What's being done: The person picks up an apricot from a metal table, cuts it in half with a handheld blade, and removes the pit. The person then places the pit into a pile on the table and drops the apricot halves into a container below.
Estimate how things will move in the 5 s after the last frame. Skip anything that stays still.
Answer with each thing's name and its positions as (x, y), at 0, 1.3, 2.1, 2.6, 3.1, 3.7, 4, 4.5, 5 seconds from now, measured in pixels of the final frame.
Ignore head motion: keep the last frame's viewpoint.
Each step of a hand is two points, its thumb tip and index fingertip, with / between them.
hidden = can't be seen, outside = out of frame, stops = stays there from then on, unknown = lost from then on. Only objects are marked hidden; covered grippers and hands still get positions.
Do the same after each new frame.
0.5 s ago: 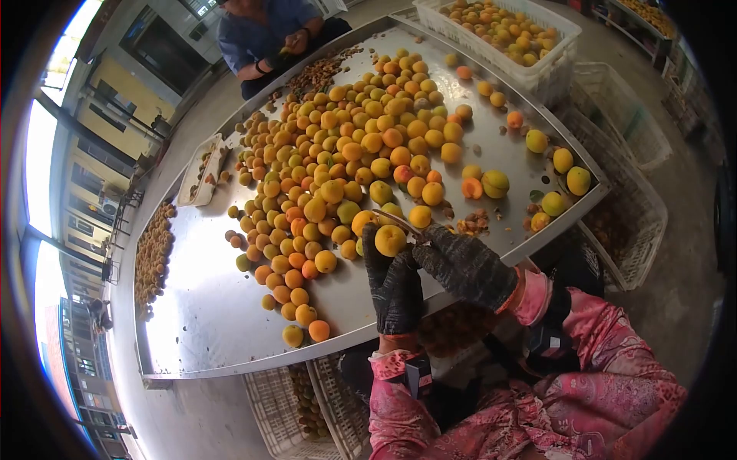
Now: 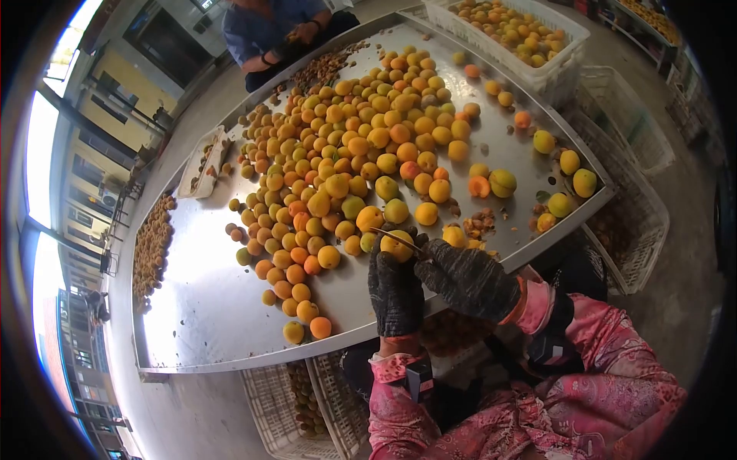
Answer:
yellow apricot: (396, 245) (400, 242) (398, 243) (397, 244) (392, 240) (396, 247) (404, 247) (402, 248) (425, 264)
red-handled curved knife: (409, 244) (410, 239) (409, 245) (417, 241) (407, 246) (412, 254) (409, 254) (411, 255) (430, 240)
left hand: (408, 253)/(400, 238) (384, 252)/(403, 244) (387, 252)/(402, 239) (388, 253)/(393, 235) (386, 252)/(399, 242) (395, 248)/(402, 245) (389, 245)/(412, 248) (397, 251)/(402, 247) (412, 254)/(428, 249)
right hand: (431, 280)/(418, 259) (431, 279)/(413, 260) (427, 283)/(417, 257) (432, 279)/(408, 258) (427, 278)/(413, 255) (430, 289)/(413, 266) (424, 276)/(426, 260) (426, 284)/(412, 275) (435, 283)/(418, 243)

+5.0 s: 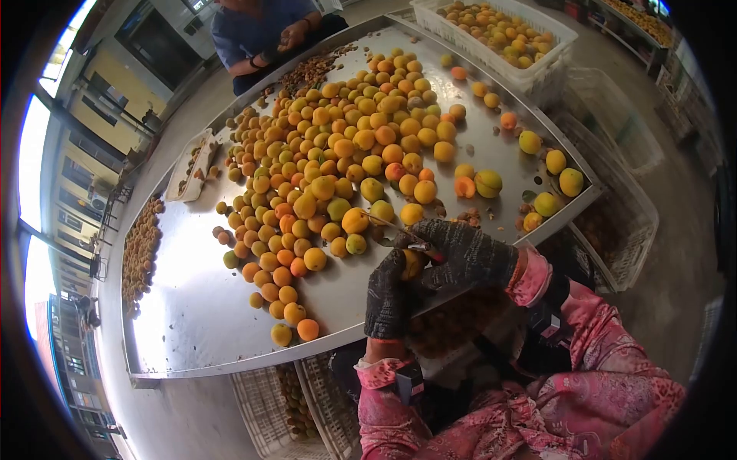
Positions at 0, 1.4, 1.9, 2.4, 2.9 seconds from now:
yellow apricot: (410, 263) (412, 267) (428, 255) (433, 254) (428, 241)
red-handled curved knife: (415, 239) (410, 254) (450, 226) (457, 230) (456, 221)
apricot half: hidden hidden (401, 264) (452, 291) (452, 291)
left hand: (397, 254)/(413, 249) (398, 260)/(410, 246) (395, 265)/(402, 255) (430, 287)/(428, 269) (443, 290)/(441, 272)
right hand: (420, 282)/(403, 242) (404, 288)/(404, 252) (432, 276)/(421, 234) (453, 260)/(431, 241) (445, 247)/(428, 230)

